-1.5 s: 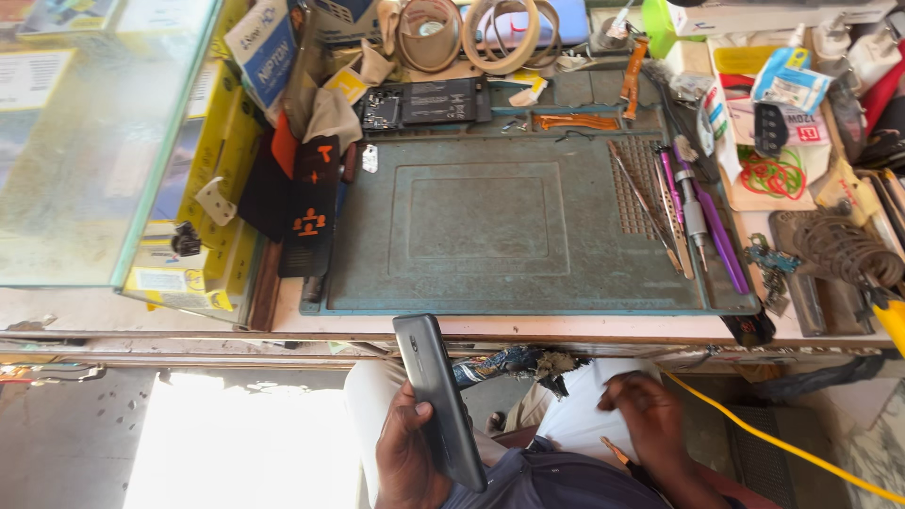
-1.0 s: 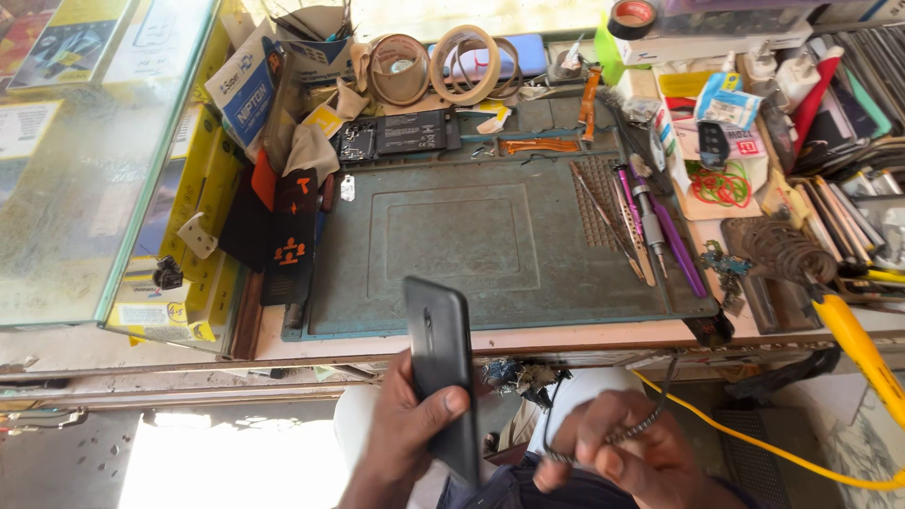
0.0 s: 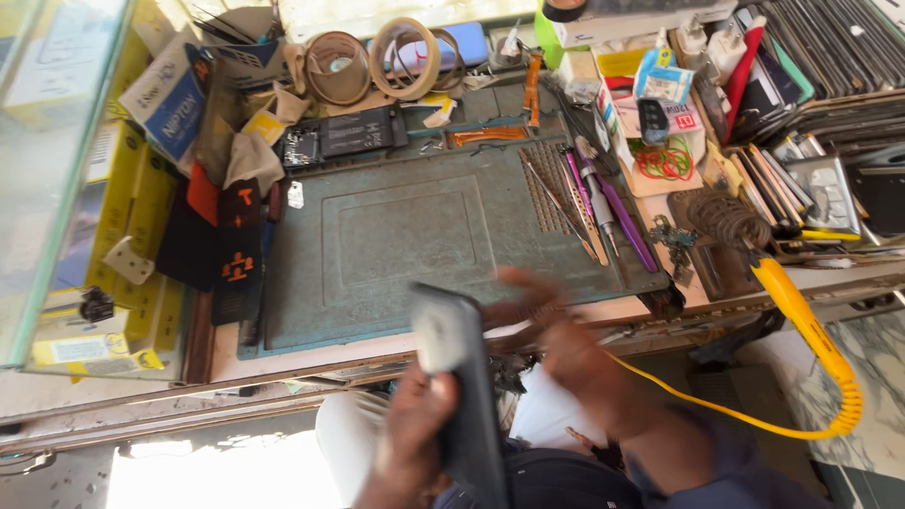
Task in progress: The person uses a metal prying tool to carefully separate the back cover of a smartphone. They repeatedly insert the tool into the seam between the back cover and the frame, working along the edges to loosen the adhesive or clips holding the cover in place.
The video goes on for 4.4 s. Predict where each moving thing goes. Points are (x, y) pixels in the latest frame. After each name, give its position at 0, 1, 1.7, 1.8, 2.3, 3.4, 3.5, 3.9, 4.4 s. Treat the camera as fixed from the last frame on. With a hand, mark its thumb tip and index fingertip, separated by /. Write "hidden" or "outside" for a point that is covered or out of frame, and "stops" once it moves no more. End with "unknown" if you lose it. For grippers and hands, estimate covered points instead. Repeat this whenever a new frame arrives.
black smartphone: (461, 396) (381, 295) (400, 303) (395, 297) (403, 293) (415, 298) (416, 299) (420, 301) (413, 296)
bead chain with SIM ejector pin: (592, 345) (594, 350) (519, 312) (499, 302) (488, 279) (498, 289) (496, 290) (500, 288) (495, 280)
left hand: (441, 378)/(466, 353) (388, 286)/(386, 253) (416, 324)/(418, 261) (415, 320)/(417, 255) (427, 309)/(420, 252) (447, 331)/(411, 240) (447, 334)/(413, 239) (450, 338)/(415, 238) (450, 325)/(401, 237)
right hand: (553, 364)/(517, 298) (811, 372)/(810, 323) (530, 343)/(524, 301) (483, 307)/(492, 290) (475, 278)/(470, 264) (470, 291)/(482, 285) (468, 294)/(479, 287) (468, 292)/(480, 296) (470, 281)/(474, 285)

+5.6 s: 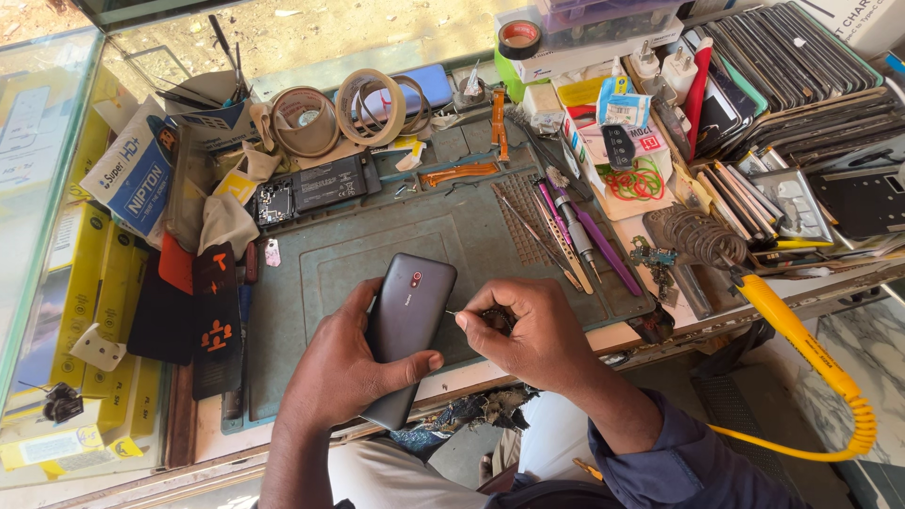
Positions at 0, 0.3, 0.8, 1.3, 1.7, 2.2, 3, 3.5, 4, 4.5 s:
bead chain with SIM ejector pin: (489, 317) (490, 316) (490, 318) (519, 349) hidden hidden hidden hidden hidden hidden
thin metal prying tool: (537, 239) (537, 239) (537, 239) (537, 239) (537, 239) (535, 243) (535, 267) (570, 243) (557, 326) (550, 402)
left hand: (440, 368)/(390, 285) (440, 366)/(390, 285) (447, 373)/(394, 280) (440, 362)/(387, 282) (438, 369)/(391, 288) (442, 384)/(401, 289) (412, 367)/(410, 297) (415, 361)/(405, 307) (434, 370)/(407, 313) (433, 369)/(407, 314)
right hand: (462, 322)/(470, 326) (461, 320)/(469, 324) (457, 320)/(469, 324) (489, 354)/(501, 357) (546, 324)/(541, 312) (552, 274)/(568, 272) (561, 309)/(554, 273) (544, 293)/(539, 280) (493, 339)/(493, 329) (481, 370)/(480, 364)

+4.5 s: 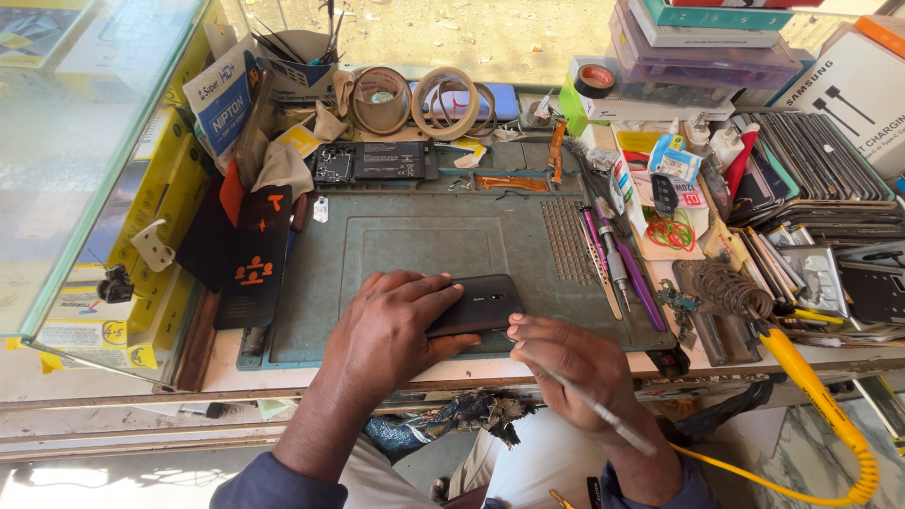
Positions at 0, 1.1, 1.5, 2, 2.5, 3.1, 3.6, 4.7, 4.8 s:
thin metal prying tool: (581, 394) (557, 324) (568, 340) (564, 395) (567, 402) (567, 404) (560, 403) (542, 290) (542, 291)
left hand: (468, 344)/(455, 287) (470, 346)/(458, 287) (473, 345)/(457, 287) (478, 344)/(459, 288) (476, 343)/(459, 286) (478, 341)/(459, 287) (480, 340)/(461, 286) (475, 350)/(463, 277) (470, 354)/(465, 269)
right hand: (519, 353)/(525, 343) (524, 332)/(525, 320) (520, 341)/(525, 329) (521, 367)/(541, 365) (518, 367)/(532, 361) (519, 366)/(534, 358) (514, 362)/(533, 361) (542, 305)/(568, 307) (543, 310)/(564, 303)

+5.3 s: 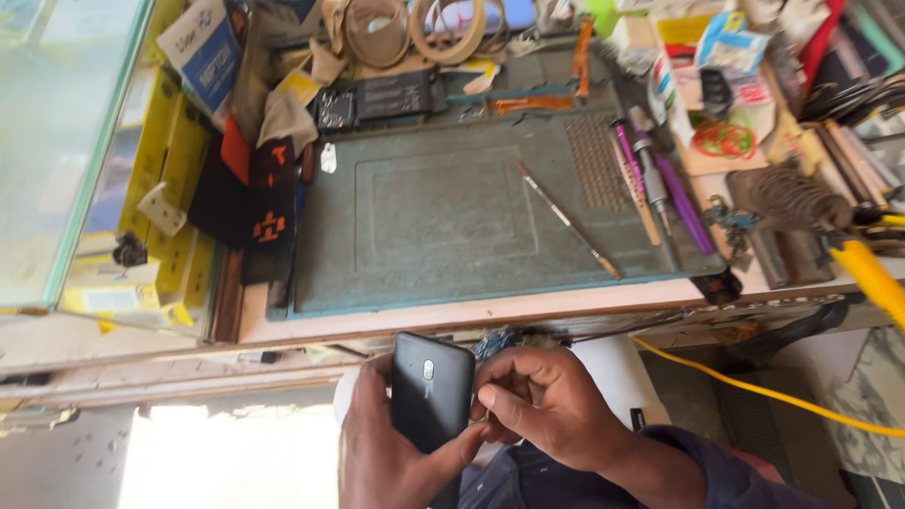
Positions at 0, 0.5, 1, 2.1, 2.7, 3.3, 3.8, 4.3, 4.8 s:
black smartphone: (430, 417) (436, 441) (440, 436) (432, 443) (438, 439) (447, 458) (448, 467) (455, 470) (456, 467)
silver metal tweezers: (639, 194) (639, 194) (639, 194) (639, 194) (639, 194) (663, 188) (682, 184) (529, 410) (520, 417)
left hand: (479, 430)/(398, 357) (487, 443)/(412, 409) (485, 429)/(412, 412) (480, 444)/(405, 405) (485, 445)/(411, 404) (488, 456)/(421, 411) (461, 439)/(436, 413) (460, 434)/(446, 416) (461, 430)/(447, 413)
right hand: (490, 398)/(478, 397) (471, 410)/(471, 408) (473, 402)/(485, 401) (583, 277)/(581, 272) (627, 190)/(642, 180) (615, 189)/(634, 187) (656, 166)/(655, 168) (496, 417)/(485, 398) (497, 424)/(479, 407)

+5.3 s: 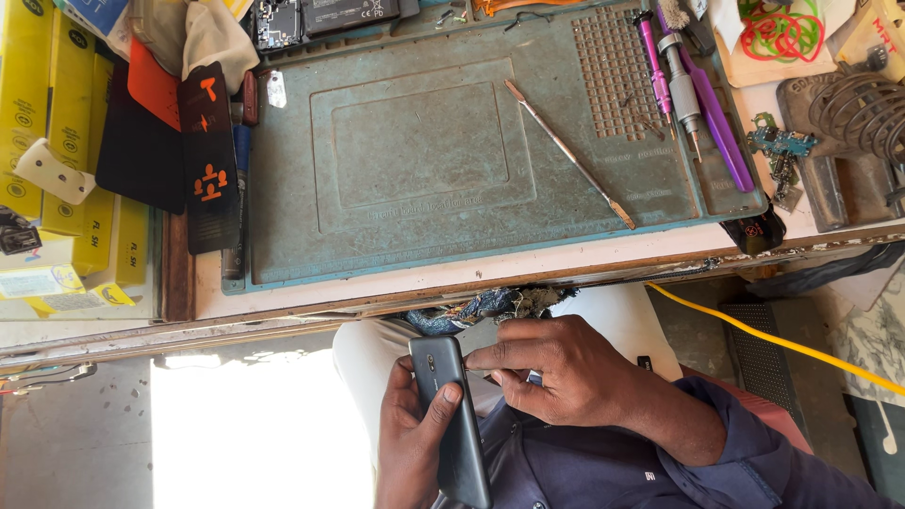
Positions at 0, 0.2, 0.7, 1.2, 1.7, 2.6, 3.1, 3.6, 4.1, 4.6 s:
black smartphone: (450, 420) (449, 420) (449, 417) (449, 417) (454, 421) (449, 414) (458, 417) (471, 403) (364, 393) (371, 386)
bead chain with SIM ejector pin: hidden hidden hidden hidden hidden hidden hidden (566, 346) (585, 315) (676, 311)
silver metal tweezers: (518, 375) (519, 375) (519, 378) (519, 376) (518, 363) (646, 158) (636, 162) stops
left hand: (456, 384)/(438, 362) (456, 384)/(439, 364) (463, 386)/(432, 363) (473, 391)/(429, 364) (462, 387)/(444, 365) (465, 391)/(438, 360) (475, 399)/(450, 364) (498, 430)/(474, 351) (379, 374)/(340, 336) (383, 357)/(353, 328)
right hand: (500, 381)/(472, 363) (500, 383)/(472, 364) (506, 383)/(477, 362) (495, 383)/(488, 373) (491, 371)/(473, 355) (696, 185)/(688, 168) (579, 319)/(570, 304) (516, 381)/(514, 389) (530, 428)/(494, 387) (799, 395)/(760, 343)

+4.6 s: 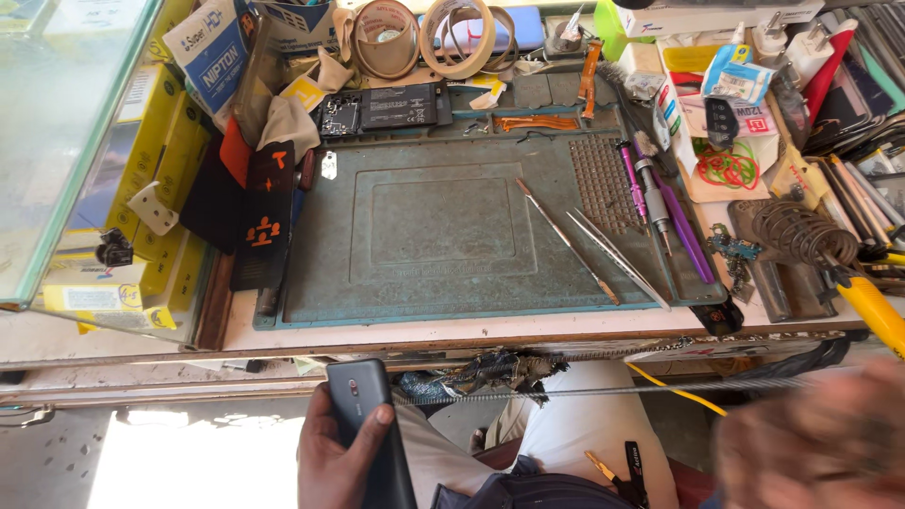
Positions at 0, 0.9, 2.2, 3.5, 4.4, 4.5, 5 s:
black smartphone: (372, 438) (438, 463) (450, 464) (459, 473) stops
bead chain with SIM ejector pin: (651, 389) (529, 400) (528, 391) (522, 419) (519, 422) stops
left hand: (388, 410)/(362, 380) (463, 441)/(436, 405) (475, 445)/(448, 403) (473, 439)/(458, 411) (478, 442)/(458, 422) (478, 443)/(458, 421) (484, 448)/(446, 419)
right hand: (753, 470)/(720, 421) (535, 419)/(524, 379) (542, 397)/(523, 386) (514, 440)/(508, 416) (511, 451)/(505, 419) stops

